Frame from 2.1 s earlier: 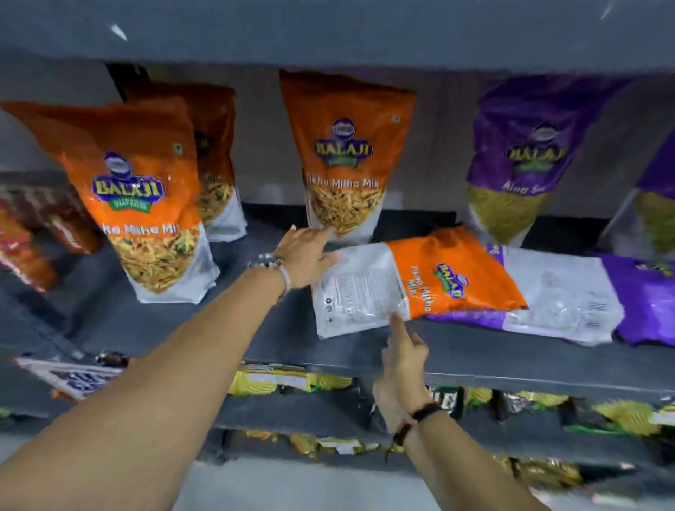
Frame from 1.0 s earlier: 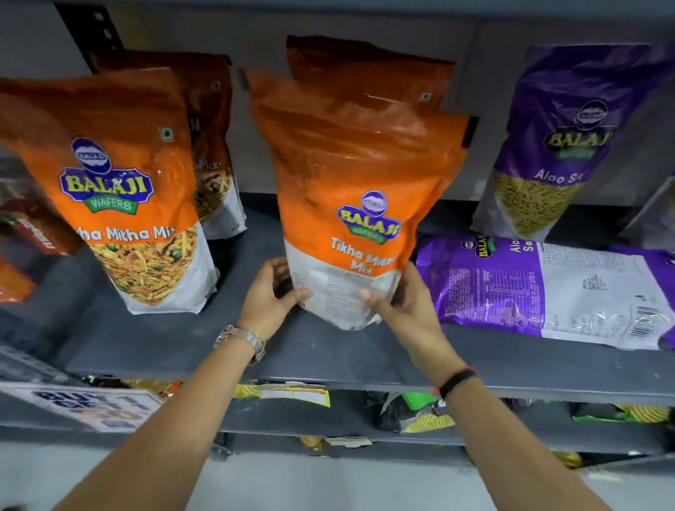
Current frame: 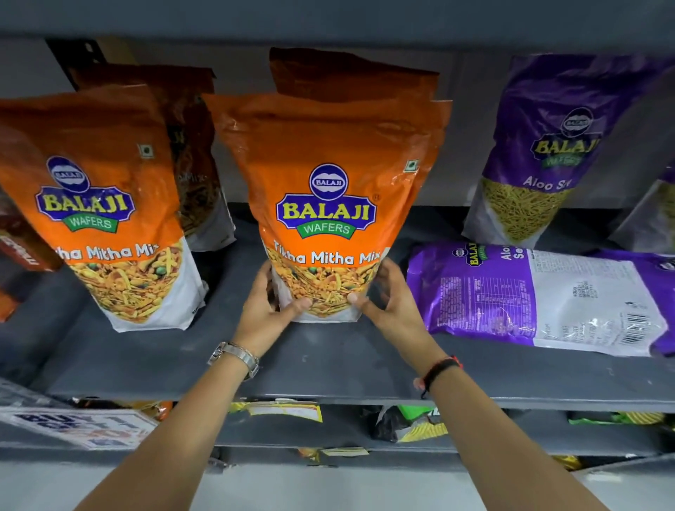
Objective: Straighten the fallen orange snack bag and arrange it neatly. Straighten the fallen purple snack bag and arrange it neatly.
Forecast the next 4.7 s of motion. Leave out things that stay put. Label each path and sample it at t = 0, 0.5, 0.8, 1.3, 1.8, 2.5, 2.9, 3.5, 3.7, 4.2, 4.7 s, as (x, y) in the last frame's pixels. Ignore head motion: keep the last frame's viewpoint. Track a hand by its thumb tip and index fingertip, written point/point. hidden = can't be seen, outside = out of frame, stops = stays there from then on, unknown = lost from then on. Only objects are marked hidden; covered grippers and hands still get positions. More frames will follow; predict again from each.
orange Balaji Tikha Mitha Mix bag: (327, 209) (314, 217) stops
purple Balaji Aloo Sev bag: (533, 298) (492, 297) (477, 297) (494, 228) (500, 220) (525, 221) (539, 215) (570, 220) stops
purple Balaji Aloo Sev bag: (654, 279) (654, 279) (654, 279) (654, 279) (654, 279) (654, 279) (654, 279) outside (672, 314) (661, 307) outside
left hand: (312, 299)/(281, 256) (453, 329)/(439, 333) (491, 320)/(489, 338) (520, 220)/(555, 231) (522, 314)/(496, 260) (500, 296)/(462, 257) (573, 310)/(494, 251) outside outside outside outside
right hand: (345, 294)/(365, 257) (538, 256)/(532, 233) (579, 279)/(560, 258) (584, 299)/(582, 245) (561, 304)/(563, 259) (585, 297)/(598, 263) (546, 304)/(575, 260) outside outside outside outside

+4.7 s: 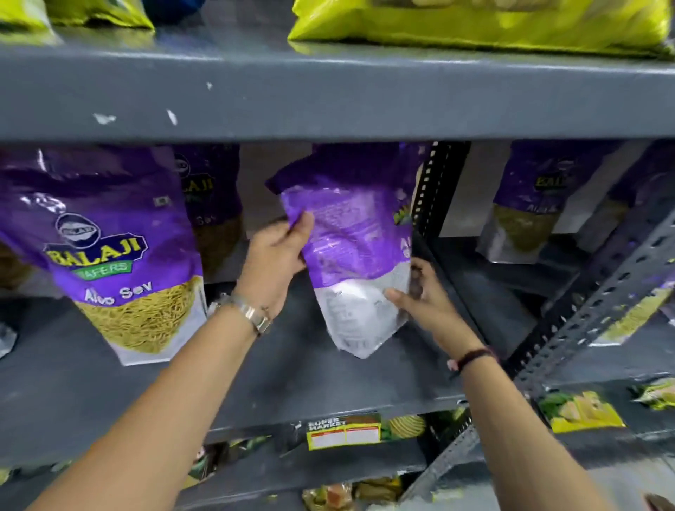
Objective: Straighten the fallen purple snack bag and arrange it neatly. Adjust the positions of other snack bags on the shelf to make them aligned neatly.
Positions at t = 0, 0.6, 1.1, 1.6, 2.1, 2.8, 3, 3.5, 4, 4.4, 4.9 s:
purple Balaji Aloo Sev bag: (105, 258) (105, 258) (105, 258) (105, 258) (105, 258) (105, 258) (105, 258) (105, 258) (138, 265) (164, 281) (171, 279)
purple Balaji Aloo Sev bag: (353, 253) (371, 259) (374, 276) (383, 263) (379, 261) (399, 271) (401, 271) (425, 271) stops
left hand: (310, 215)/(322, 225) (347, 332)/(326, 286) (328, 289)/(353, 282) (332, 308)/(319, 288) (357, 359)/(334, 306) (370, 368)/(348, 334) (370, 371)/(350, 330) (159, 358)/(121, 346) (157, 362)/(133, 326) (169, 383)/(138, 342) (172, 382)/(146, 346)
right hand: (386, 295)/(398, 263) (431, 299)/(399, 297) (412, 321)/(388, 302) (430, 316)/(430, 296) (390, 351)/(407, 305) (411, 366)/(424, 322) (413, 369)/(434, 325) (259, 355)/(270, 321) (180, 366)/(208, 315) (194, 389)/(222, 340) (201, 386)/(224, 342)

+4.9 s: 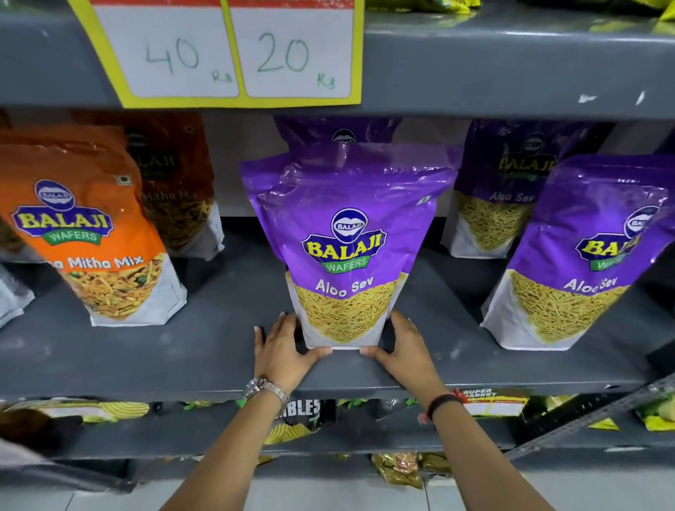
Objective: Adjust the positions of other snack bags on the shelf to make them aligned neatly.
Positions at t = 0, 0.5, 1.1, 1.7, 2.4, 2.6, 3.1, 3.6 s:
orange Balaji Tikha Mitha Mix bag: (82, 232) (82, 232) (113, 234) (129, 255) (112, 255) stops
orange Balaji Tikha Mitha Mix bag: (13, 295) (13, 295) (13, 295) (13, 295) (13, 295) (13, 295) outside outside
left hand: (329, 342)/(297, 309) (268, 347)/(242, 314) (123, 321)/(106, 279) (124, 349)/(109, 313) (29, 330)/outside outside outside outside
right hand: (359, 348)/(373, 310) (339, 353)/(349, 329) (134, 326)/(169, 278) (141, 351)/(175, 307) (40, 356)/(74, 320) outside/(12, 292) outside outside

